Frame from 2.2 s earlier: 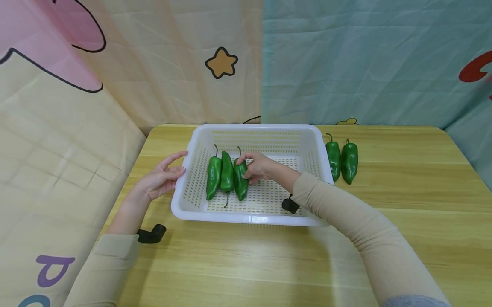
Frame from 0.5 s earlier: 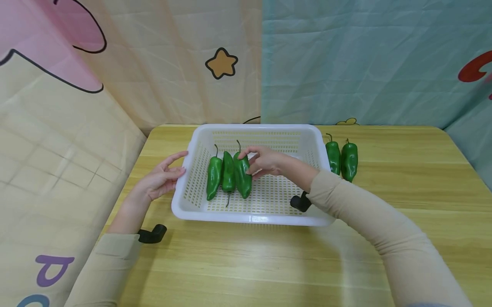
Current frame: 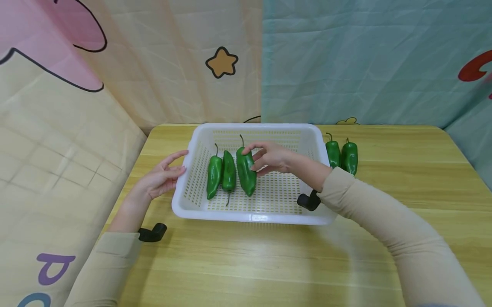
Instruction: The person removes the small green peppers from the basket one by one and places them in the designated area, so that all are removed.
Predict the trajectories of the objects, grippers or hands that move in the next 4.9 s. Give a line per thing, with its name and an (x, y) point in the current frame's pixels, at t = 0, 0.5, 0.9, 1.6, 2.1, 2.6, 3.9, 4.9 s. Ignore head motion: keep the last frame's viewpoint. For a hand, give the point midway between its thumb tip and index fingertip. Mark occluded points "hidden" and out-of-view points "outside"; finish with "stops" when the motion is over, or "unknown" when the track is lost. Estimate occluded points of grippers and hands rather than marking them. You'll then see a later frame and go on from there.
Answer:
green pepper: (246, 171) (254, 166) (261, 164) (282, 156) (295, 151) (312, 149) (349, 154) (365, 162)
right hand: (246, 163) (254, 157) (262, 155) (285, 147) (299, 142) (317, 139) (356, 143) (374, 156)

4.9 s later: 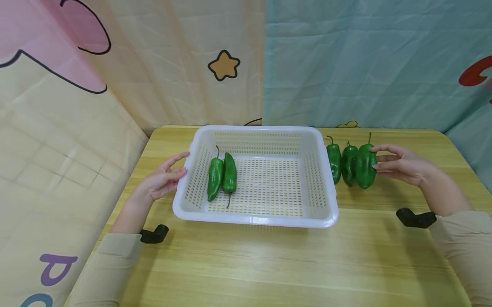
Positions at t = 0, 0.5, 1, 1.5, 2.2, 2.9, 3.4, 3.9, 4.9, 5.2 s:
right hand: (374, 159) (379, 164) (377, 167) (374, 163) (372, 159) (371, 158) (376, 156) (365, 148) (313, 147) (299, 147)

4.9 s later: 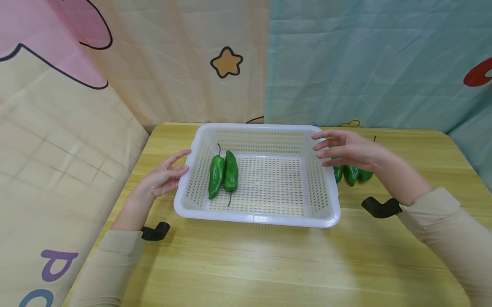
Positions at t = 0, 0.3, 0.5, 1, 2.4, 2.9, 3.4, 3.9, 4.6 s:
right hand: (315, 146) (301, 145) (293, 145) (275, 146) (237, 164) (232, 169) (226, 172) stops

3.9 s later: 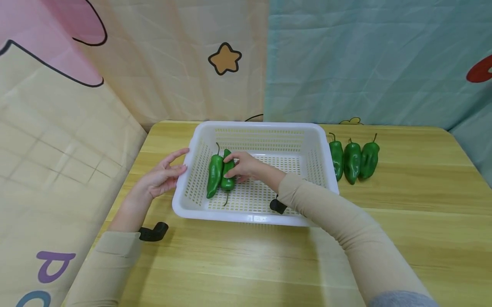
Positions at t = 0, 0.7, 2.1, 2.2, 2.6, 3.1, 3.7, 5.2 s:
green pepper: (228, 171) (229, 172) (229, 164) (229, 163) (234, 159) (245, 152) (266, 148) (307, 147)
right hand: (222, 171) (223, 171) (224, 162) (225, 161) (231, 156) (244, 148) (265, 143) (309, 142)

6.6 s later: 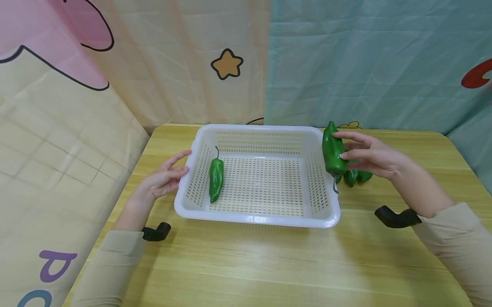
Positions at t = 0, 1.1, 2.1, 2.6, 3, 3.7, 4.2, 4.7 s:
green pepper: (333, 151) (361, 148) (381, 156) (387, 164) (387, 169) (385, 169) stops
right hand: (337, 145) (370, 144) (393, 152) (398, 161) (396, 166) (390, 165) stops

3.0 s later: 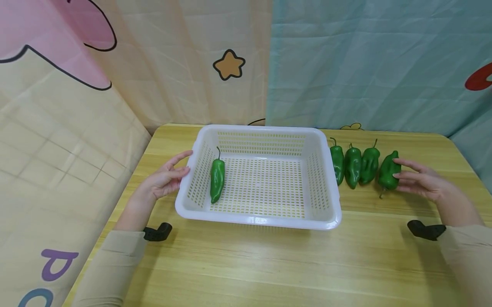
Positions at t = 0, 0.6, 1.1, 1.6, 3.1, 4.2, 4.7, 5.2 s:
right hand: (398, 168) (392, 167) (390, 165) (394, 164) (350, 150) (273, 150) (248, 157) (230, 166)

